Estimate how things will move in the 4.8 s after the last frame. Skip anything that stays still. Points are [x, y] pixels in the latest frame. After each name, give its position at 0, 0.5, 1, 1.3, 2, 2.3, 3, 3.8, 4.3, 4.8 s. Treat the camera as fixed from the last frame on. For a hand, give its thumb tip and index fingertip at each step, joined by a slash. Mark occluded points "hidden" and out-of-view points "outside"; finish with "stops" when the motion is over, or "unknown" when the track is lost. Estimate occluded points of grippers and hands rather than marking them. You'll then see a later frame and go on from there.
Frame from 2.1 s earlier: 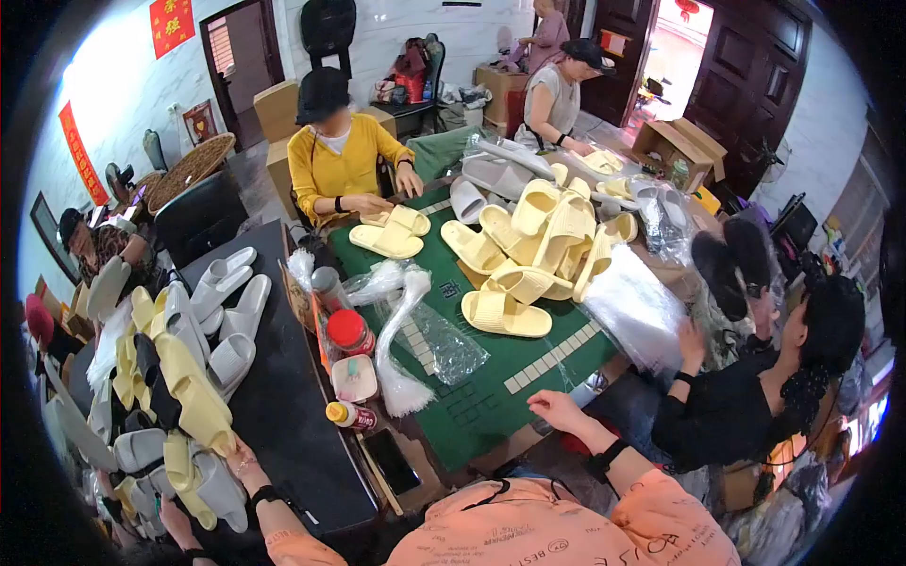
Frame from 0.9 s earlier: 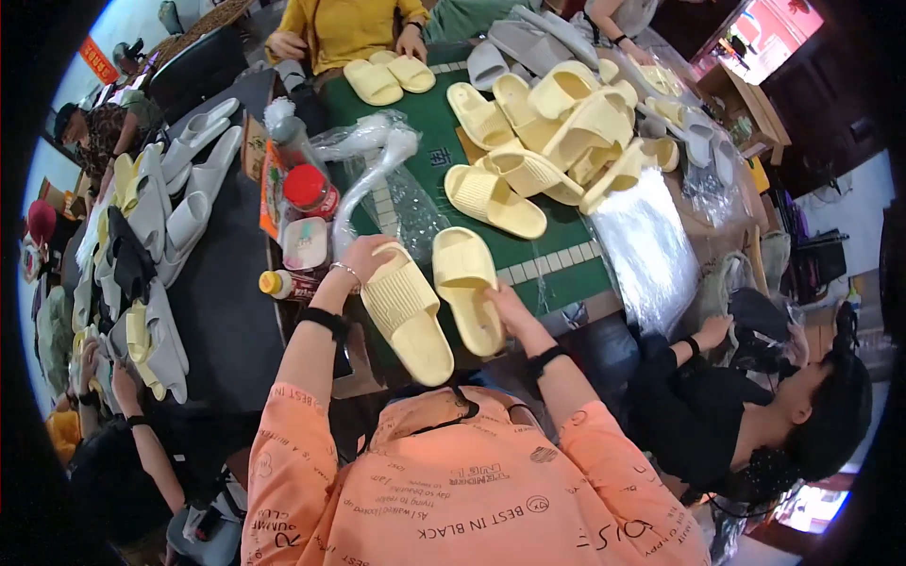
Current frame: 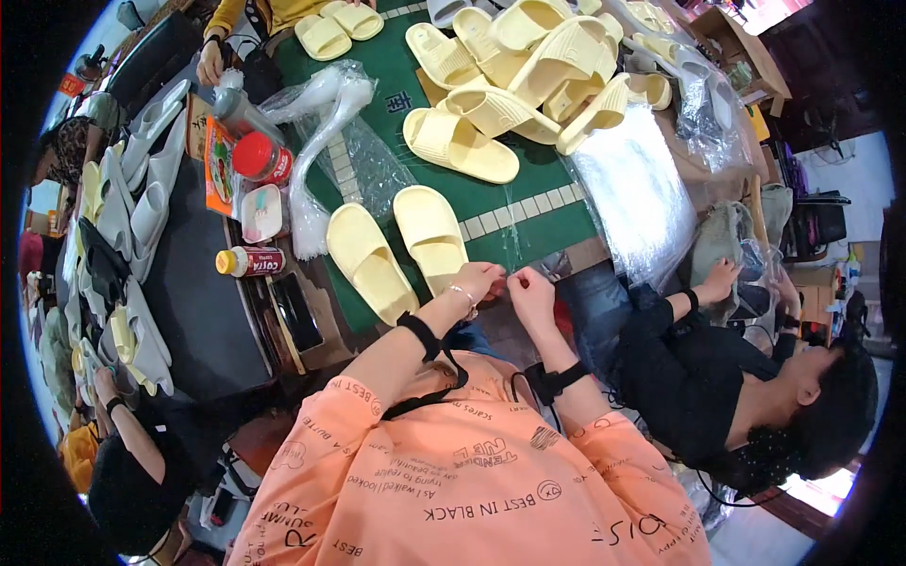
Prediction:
small bunch of clear plastic ties: [514, 246] [491, 226] [498, 228] [503, 230] [513, 234] stops
thin clear plastic tie: [503, 280] hidden hidden hidden [363, 243] [374, 243] [415, 205] [418, 215] [413, 212] [396, 202]
left hand: [500, 271]/[505, 276] [482, 299]/[482, 303] [422, 378]/[424, 381] [376, 355]/[378, 358] [352, 228]/[351, 229] [363, 219]/[362, 223] [412, 199]/[412, 203] [413, 208]/[419, 214] [410, 212]/[423, 215] [389, 197]/[401, 197]
right hand: [514, 277]/[517, 280] [485, 215]/[486, 222] [483, 191]/[489, 196] [455, 216]/[461, 210] [379, 265]/[375, 271] [380, 261]/[375, 263] [436, 291]/[434, 288] [423, 259]/[421, 253] [425, 264]/[420, 254] [403, 205]/[405, 199]

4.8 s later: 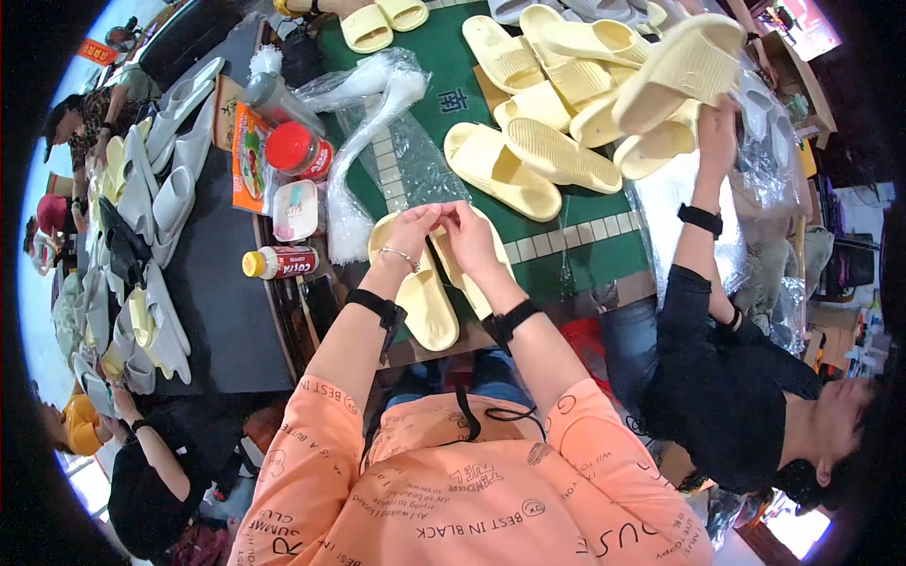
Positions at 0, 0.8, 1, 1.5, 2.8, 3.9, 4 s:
thin clear plastic tie: [443, 214] [434, 220] stops
left hand: [436, 207]/[448, 208] [429, 217]/[432, 214] [427, 218]/[430, 215] [428, 215]/[428, 212] [422, 218]/[430, 219] [427, 222]/[431, 220] [429, 221]/[432, 218]
right hand: [451, 218]/[453, 212] [442, 225]/[442, 224] stops

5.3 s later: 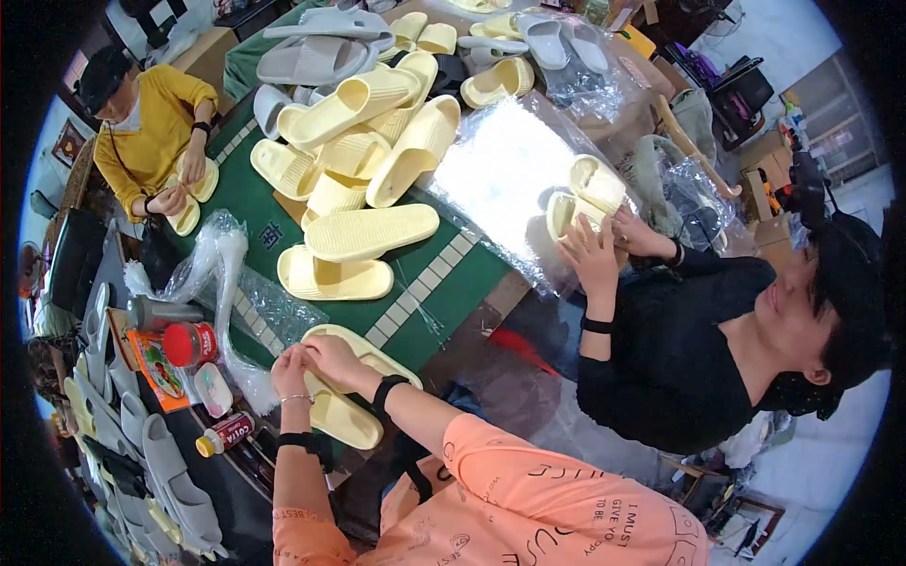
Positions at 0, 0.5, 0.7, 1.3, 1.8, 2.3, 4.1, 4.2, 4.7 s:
yellow ribbed slipper: [333, 408] [326, 398] [324, 397] [299, 348] [375, 152] [373, 157] [476, 250] stops
yellow ribbed slipper: [364, 361] [362, 357] [361, 361] [361, 296] [432, 130] [435, 156] [435, 171] stops
gray ribbed slipper: [191, 509] [191, 509] [191, 509] [191, 509] [191, 509] hidden [325, 377] [310, 376] [303, 371]
gray ribbed slipper: [164, 453] [164, 453] [164, 453] [164, 453] [164, 453] hidden [417, 271] [418, 275] [380, 280]
left hand: [297, 349]/[300, 347] [293, 395]/[286, 392] [298, 402]/[306, 398] [302, 373]/[310, 362] [274, 456]/[276, 450] [188, 510]/[177, 519] [336, 413]/[342, 397] [325, 415]/[337, 396] [302, 403]/[309, 392]
right hand: [308, 352]/[308, 349] [363, 408]/[353, 400] [354, 405]/[338, 390] [364, 356]/[343, 332] [416, 189]/[408, 154] [408, 246]/[402, 226] [364, 348]/[364, 327] [359, 352]/[357, 330] [346, 362]/[355, 333]

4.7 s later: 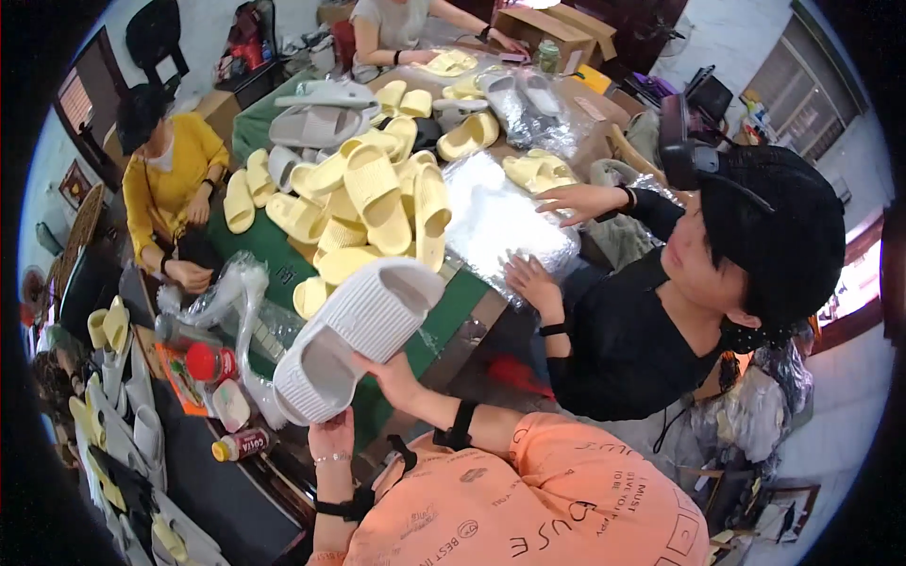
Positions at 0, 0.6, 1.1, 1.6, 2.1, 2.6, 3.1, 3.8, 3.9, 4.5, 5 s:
gray ribbed slipper: [321, 371] [335, 376] [313, 385] [329, 387] [335, 344] [362, 365] stops
gray ribbed slipper: [384, 308] [407, 298] [352, 302] [387, 283] [370, 370] [344, 408] [348, 412] [340, 415] [338, 413] [334, 400] [325, 400]
left hand: [318, 406]/[324, 397] [333, 411]/[338, 399] [323, 419]/[329, 406] [309, 434]/[318, 423] [312, 352]/[315, 357] [329, 409]/[319, 405] [334, 411]/[325, 406] [328, 414]/[319, 410] [325, 412]/[316, 410] [307, 397]/[287, 411] [421, 362]/[423, 358]
right hand: [359, 357]/[365, 336] [382, 348]/[400, 317] [353, 349]/[363, 310] [442, 270]/[438, 261] [380, 338]/[376, 328] [520, 413]/[517, 416] [528, 424]/[524, 423] [504, 428]/[497, 425] [511, 436]/[504, 432] [467, 362]/[470, 360] [443, 334]/[450, 335]

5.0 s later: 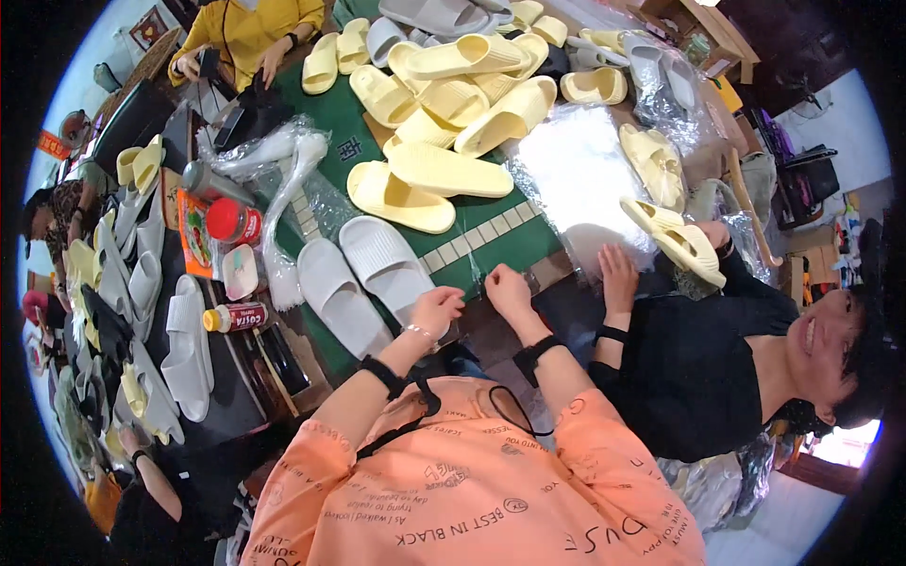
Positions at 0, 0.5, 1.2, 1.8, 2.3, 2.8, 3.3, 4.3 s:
gray ribbed slipper: [341, 299] [341, 299] [341, 299] [341, 299] [354, 301] [336, 306] [351, 313] [362, 313]
thin clear plastic tie: hidden hidden [355, 343] [366, 315] hidden hidden hidden [373, 256]
left hand: [457, 297]/[461, 292] [464, 286]/[463, 291] [353, 341]/[354, 345] [354, 314]/[352, 310] [338, 265]/[334, 271] [320, 272]/[316, 276] [335, 276]/[336, 277] [375, 263]/[368, 243]
right hand: [490, 276]/[497, 279] [472, 305]/[472, 314] [491, 219]/[483, 221] [381, 319]/[382, 325] [367, 317]/[359, 322] [329, 313]/[327, 316] [346, 316]/[343, 320] [467, 277]/[460, 272]

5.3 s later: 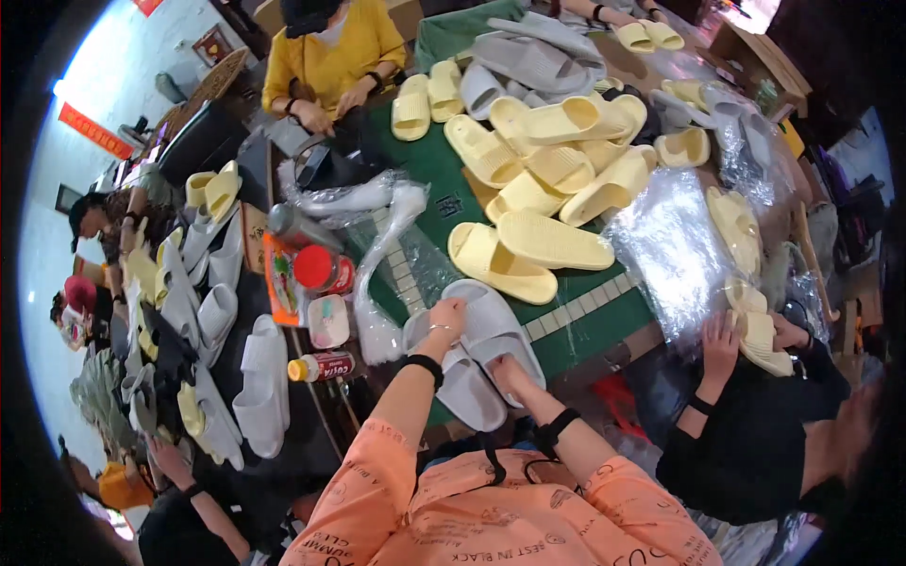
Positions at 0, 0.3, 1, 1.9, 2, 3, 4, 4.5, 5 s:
gray ribbed slipper: [491, 337] [472, 342] [495, 339] stops
thin clear plastic tie: [466, 310] [460, 310] [446, 311] [437, 317] [435, 317] [438, 317] [440, 318] [433, 316] hidden
left hand: [456, 303]/[456, 307] [432, 305]/[428, 307] [432, 303]/[435, 305] [421, 312]/[426, 312] [423, 311]/[429, 311] [429, 312]/[434, 313] [435, 313]/[439, 313] [430, 320]/[431, 315] [394, 331]/[393, 318]
right hand: [488, 361]/[486, 366] [451, 338]/[448, 335] [473, 330]/[476, 319] [443, 316]/[447, 312] [445, 316]/[451, 313] [448, 322]/[449, 322] [447, 322]/[448, 322] [439, 317]/[437, 321] [471, 340]/[473, 335]

